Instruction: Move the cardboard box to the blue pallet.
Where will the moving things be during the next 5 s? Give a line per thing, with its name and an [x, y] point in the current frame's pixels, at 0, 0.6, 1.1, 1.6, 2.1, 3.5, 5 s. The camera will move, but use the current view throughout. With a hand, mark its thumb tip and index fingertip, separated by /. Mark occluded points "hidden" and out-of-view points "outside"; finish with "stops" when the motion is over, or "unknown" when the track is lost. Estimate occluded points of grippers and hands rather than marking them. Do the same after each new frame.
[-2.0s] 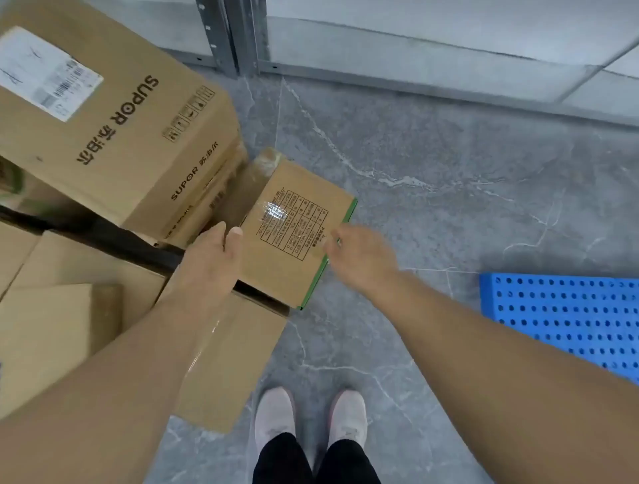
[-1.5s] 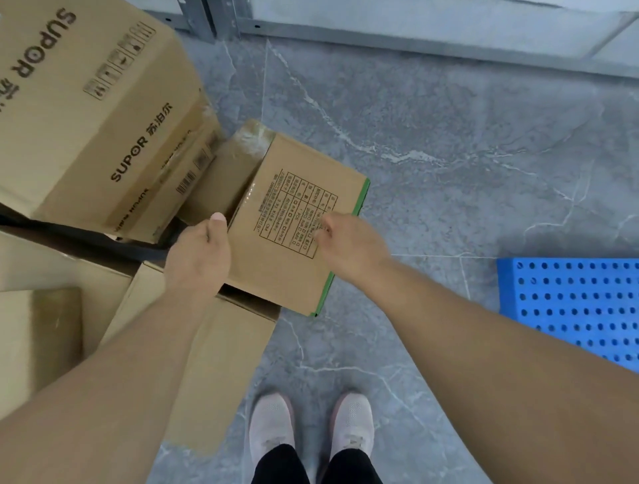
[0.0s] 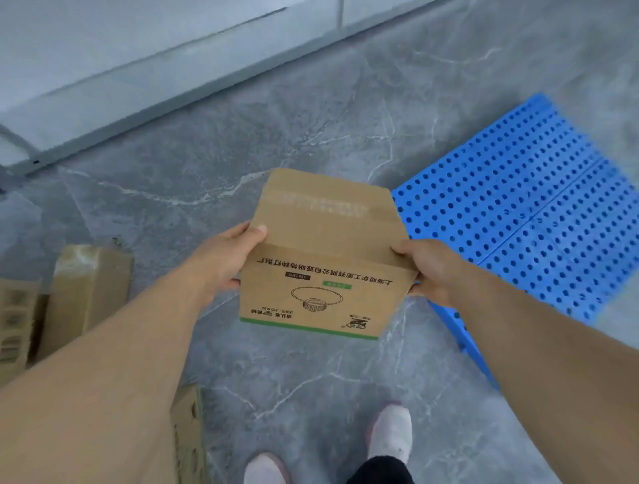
taller cardboard box with green stripe: [324, 251] [471, 195] [482, 201] [465, 207] [460, 210] [467, 207] [467, 207]
left hand: [263, 224]/[268, 221] [424, 176]/[419, 178] [442, 177]/[431, 162] [421, 185]/[421, 173] [415, 188]/[413, 176] [415, 159]/[386, 137] outside
right hand: [391, 247]/[384, 252] [531, 219]/[520, 220] [511, 237]/[511, 235] [488, 246]/[489, 244] [480, 251]/[483, 250] [505, 208]/[525, 199] outside

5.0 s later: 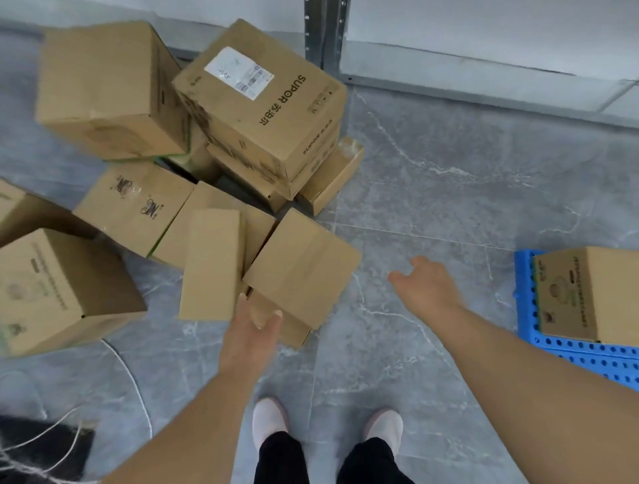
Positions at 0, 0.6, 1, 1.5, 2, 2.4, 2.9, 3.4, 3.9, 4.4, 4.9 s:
shorter taped cardboard box: [302, 267] [302, 267] [298, 266] [351, 278] [505, 393] outside outside outside outside outside outside
left hand: [277, 308]/[242, 290] [278, 286]/[249, 290] [295, 295]/[275, 296] [332, 309]/[312, 284] [454, 422]/[449, 394] outside outside outside outside outside outside
right hand: [393, 268]/[412, 258] [336, 244]/[351, 228] [335, 253]/[344, 243] [401, 278]/[409, 270] [580, 423]/[576, 401] outside outside outside outside outside outside

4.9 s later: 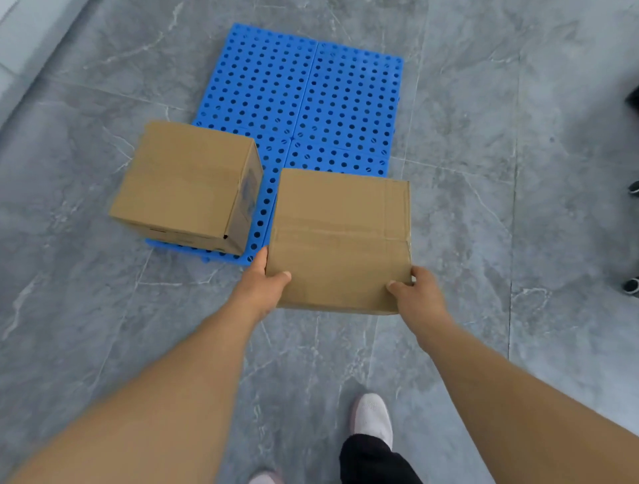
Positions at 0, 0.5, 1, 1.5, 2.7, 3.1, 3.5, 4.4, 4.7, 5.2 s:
taller cardboard box with green stripe: [190, 187] [190, 187] [190, 187] [190, 187] [190, 187] [195, 194] [210, 187] [199, 184] stops
shorter taped cardboard box: [340, 240] [323, 203] [314, 222] [321, 222] [309, 220] [309, 220] [309, 220] [309, 220] [315, 225] [307, 223]
left hand: [285, 267]/[264, 242] [276, 215]/[262, 195] [267, 225]/[261, 204] [274, 226]/[266, 205] [164, 205]/[146, 180] [145, 197]/[123, 183] [162, 208]/[137, 185] [252, 188]/[246, 169] [264, 212]/[252, 184] [259, 221]/[254, 184]
right hand: [389, 281]/[400, 268] [362, 228]/[371, 220] [352, 238]/[359, 236] [356, 242]/[361, 234] [261, 215]/[267, 226] [237, 208]/[235, 212] unknown

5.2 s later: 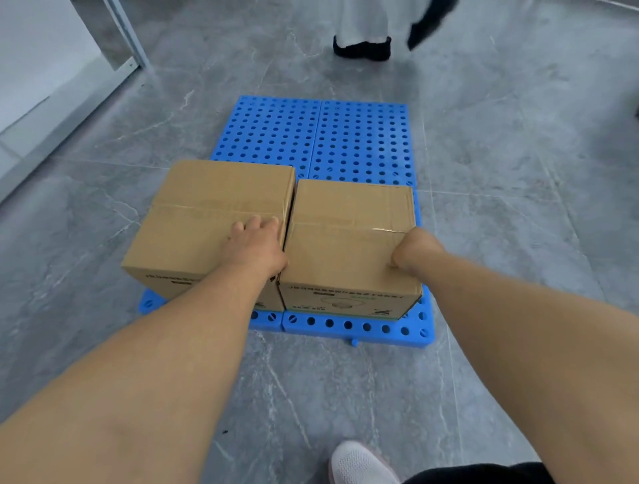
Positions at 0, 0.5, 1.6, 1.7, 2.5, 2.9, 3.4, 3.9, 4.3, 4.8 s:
shorter taped cardboard box: [349, 247] [347, 248] [312, 313] stops
left hand: [283, 257]/[274, 213] [288, 239]/[266, 203] outside outside unknown
right hand: [400, 255]/[410, 246] [396, 242]/[409, 226] outside/[20, 316] outside unknown

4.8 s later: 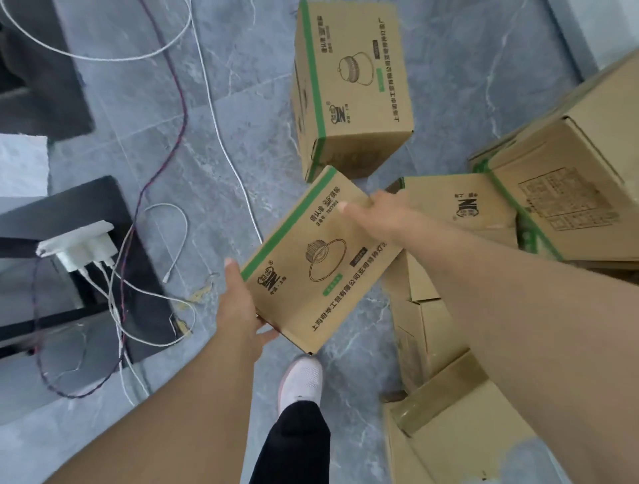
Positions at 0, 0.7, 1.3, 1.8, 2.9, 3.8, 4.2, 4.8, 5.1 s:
green-striped cardboard box with logos on flaps: [319, 259] outside hidden hidden hidden hidden outside outside outside

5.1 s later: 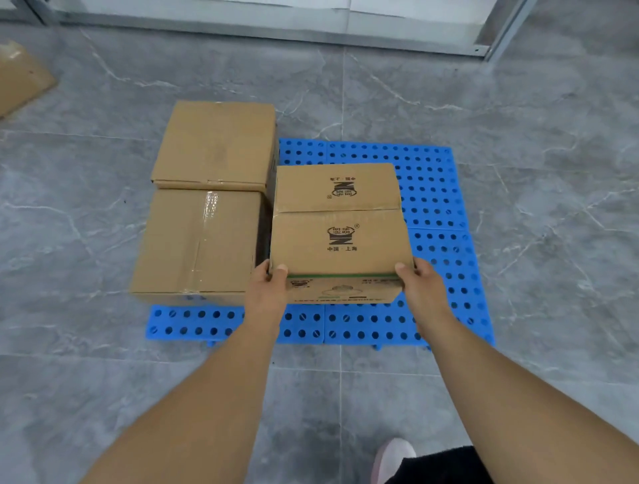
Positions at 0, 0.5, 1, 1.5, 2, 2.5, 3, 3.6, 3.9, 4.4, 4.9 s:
green-striped cardboard box with logos on flaps: [339, 233] [325, 245] [321, 252] [320, 251] [318, 246] [308, 213] [308, 213] [308, 213] hidden hidden hidden
left hand: [281, 263]/[284, 261] [277, 286]/[259, 277] [266, 302]/[265, 291] [257, 275]/[246, 279] [252, 276]/[238, 264] [219, 268]/[187, 235] unknown
right hand: [399, 261]/[397, 257] [376, 275]/[376, 267] [373, 283]/[374, 276] [368, 272]/[382, 251] [366, 271]/[384, 248] [337, 255]/[347, 221] [158, 100]/[262, 119] unknown

